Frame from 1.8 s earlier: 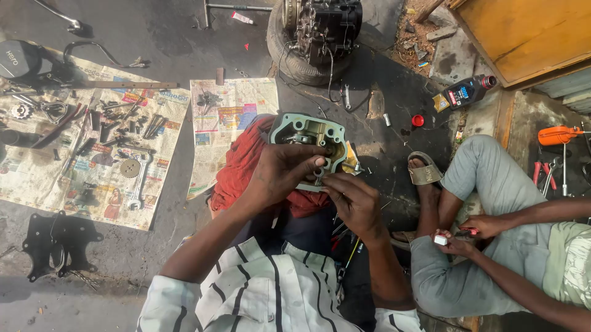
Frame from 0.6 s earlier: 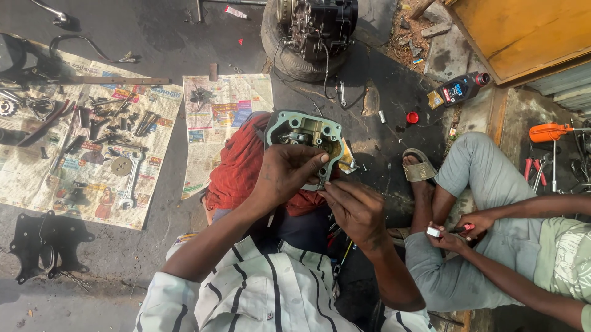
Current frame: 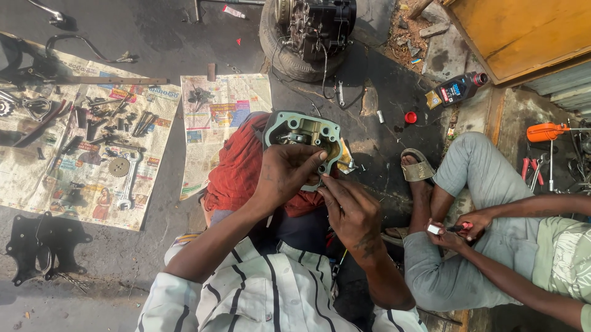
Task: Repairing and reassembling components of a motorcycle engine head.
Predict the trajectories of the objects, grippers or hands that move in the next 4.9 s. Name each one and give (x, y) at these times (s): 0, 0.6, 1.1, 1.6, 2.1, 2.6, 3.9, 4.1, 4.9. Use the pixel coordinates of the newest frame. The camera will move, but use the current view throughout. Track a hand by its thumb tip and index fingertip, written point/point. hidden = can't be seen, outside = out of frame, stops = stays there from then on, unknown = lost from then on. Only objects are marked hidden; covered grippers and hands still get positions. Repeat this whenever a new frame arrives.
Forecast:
metal rocker arm: (321, 170) (324, 153) (324, 65) (320, 69) (321, 70) (321, 69) (347, 89) (345, 88) (342, 112)
left hand: (322, 155)/(324, 153) (325, 138)/(327, 137) (328, 50)/(328, 52) (323, 54)/(320, 51) (325, 55)/(321, 54) (325, 54)/(321, 52) (343, 107)/(351, 96) (336, 111)/(339, 83) (330, 95)/(335, 123)
right hand: (321, 189)/(325, 175) (327, 173)/(338, 161) (330, 79)/(327, 77) (317, 92)/(327, 78) (321, 93)/(330, 79) (321, 90)/(327, 82) (343, 92)/(339, 91) (356, 94)/(349, 93) (355, 117)/(347, 117)

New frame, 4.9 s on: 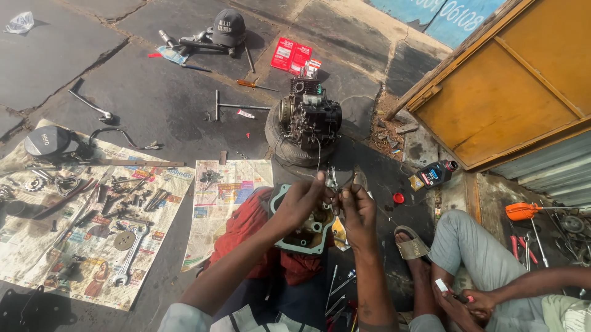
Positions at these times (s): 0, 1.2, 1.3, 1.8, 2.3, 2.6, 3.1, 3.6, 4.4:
metal rocker arm: (332, 189) (335, 198) (336, 195) (335, 200) (332, 205) (332, 211) (327, 227) (319, 214) (317, 216)
left hand: (321, 176)/(329, 198) (327, 184)/(322, 211) (327, 184)/(331, 196) (329, 197)/(328, 210) (335, 248)/(340, 213) (329, 216)/(330, 209) (330, 218)/(338, 221) (307, 217)/(314, 205) (306, 215)/(305, 216)
right hand: (344, 192)/(338, 193) (345, 204)/(340, 204) (345, 205)/(339, 204) (345, 204)/(339, 204) (342, 210)/(336, 209) (338, 209)/(335, 207) (339, 224)/(330, 214) (327, 219)/(328, 212) (330, 213)/(327, 216)

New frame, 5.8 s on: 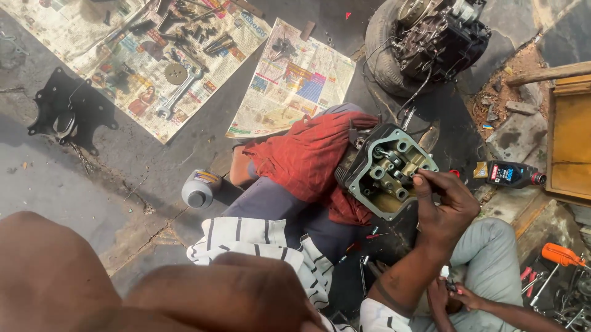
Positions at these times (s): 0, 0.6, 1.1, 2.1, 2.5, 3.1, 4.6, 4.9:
motorcycle cylinder head: (388, 172) (402, 236) (386, 204) (397, 197) (399, 197) (395, 196) (401, 195) (403, 195)
metal rocker arm: (399, 170) (416, 234) (389, 205) (386, 187) stops
short steel rocker shaft pin: hidden (188, 133) (300, 146) hidden hidden hidden hidden hidden
left hand: outside/(230, 316) (196, 126)/(185, 122) (296, 155)/(295, 146) (379, 182)/(384, 177) (382, 182)/(389, 174) (382, 181)/(388, 179) (386, 183)/(392, 175) (387, 179)/(390, 177)
right hand: (418, 178)/(425, 173) (450, 230)/(462, 218) (435, 214)/(441, 211) (394, 194)/(404, 182) (396, 194)/(405, 182) stops

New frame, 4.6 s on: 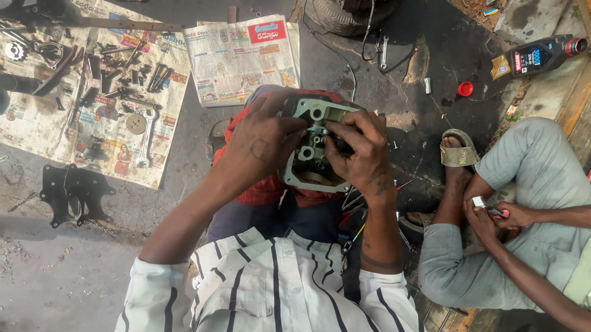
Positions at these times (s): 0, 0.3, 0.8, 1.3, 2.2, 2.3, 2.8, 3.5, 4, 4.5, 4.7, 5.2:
left hand: (301, 138)/(305, 126) (295, 135)/(301, 131) (299, 136)/(297, 134) (303, 134)/(296, 128) (301, 137)/(294, 126) (301, 137)/(295, 127) (299, 135)/(294, 129) (302, 126)/(294, 120) (301, 127)/(296, 115) (298, 129)/(295, 117) (299, 128)/(294, 120) (305, 131)/(294, 119)
right hand: (328, 141)/(330, 125) (328, 140)/(330, 125) (325, 142)/(329, 126) (323, 144)/(327, 127) (329, 151)/(333, 136) (328, 151)/(332, 137) (329, 147)/(331, 133) (325, 138)/(328, 124) stops

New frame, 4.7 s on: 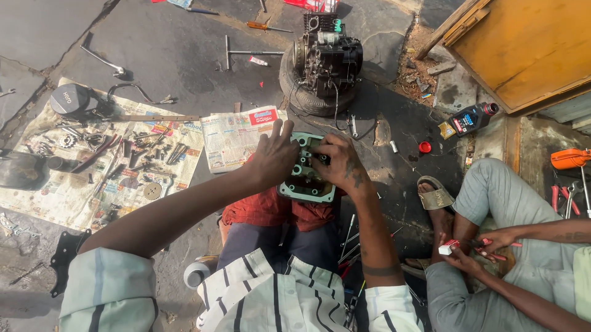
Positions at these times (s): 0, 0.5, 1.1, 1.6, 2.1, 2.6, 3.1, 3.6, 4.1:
left hand: (291, 157)/(288, 152) (295, 158)/(287, 151) (297, 153)/(291, 147) (300, 156)/(295, 149) (294, 160)/(293, 148) (309, 160)/(305, 155) (305, 158)/(308, 154) (298, 159)/(287, 159) (294, 159)/(287, 158)

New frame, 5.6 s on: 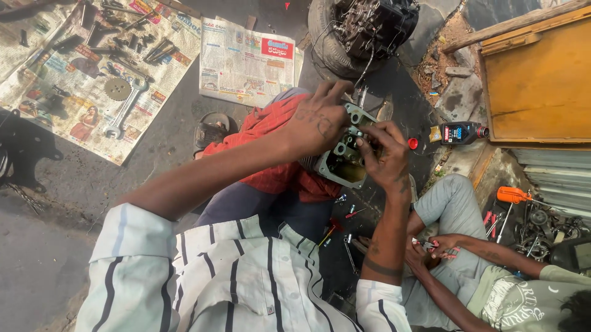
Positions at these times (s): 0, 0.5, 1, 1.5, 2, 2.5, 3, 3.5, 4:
left hand: (343, 128)/(346, 128) (340, 125)/(343, 123) (340, 124)/(338, 120) (331, 128)/(337, 126) (328, 130)/(336, 123) (336, 128)/(344, 122) (343, 128)/(343, 125) (342, 131)/(345, 126) (337, 129)/(336, 126)
right hand: (360, 139)/(362, 128) (358, 137)/(363, 125) (360, 140)/(362, 125) (364, 135)/(365, 124) (375, 151)/(378, 145) (332, 178)/(338, 176) (334, 163)/(337, 164) (332, 162)/(338, 164) (364, 174)/(366, 172)

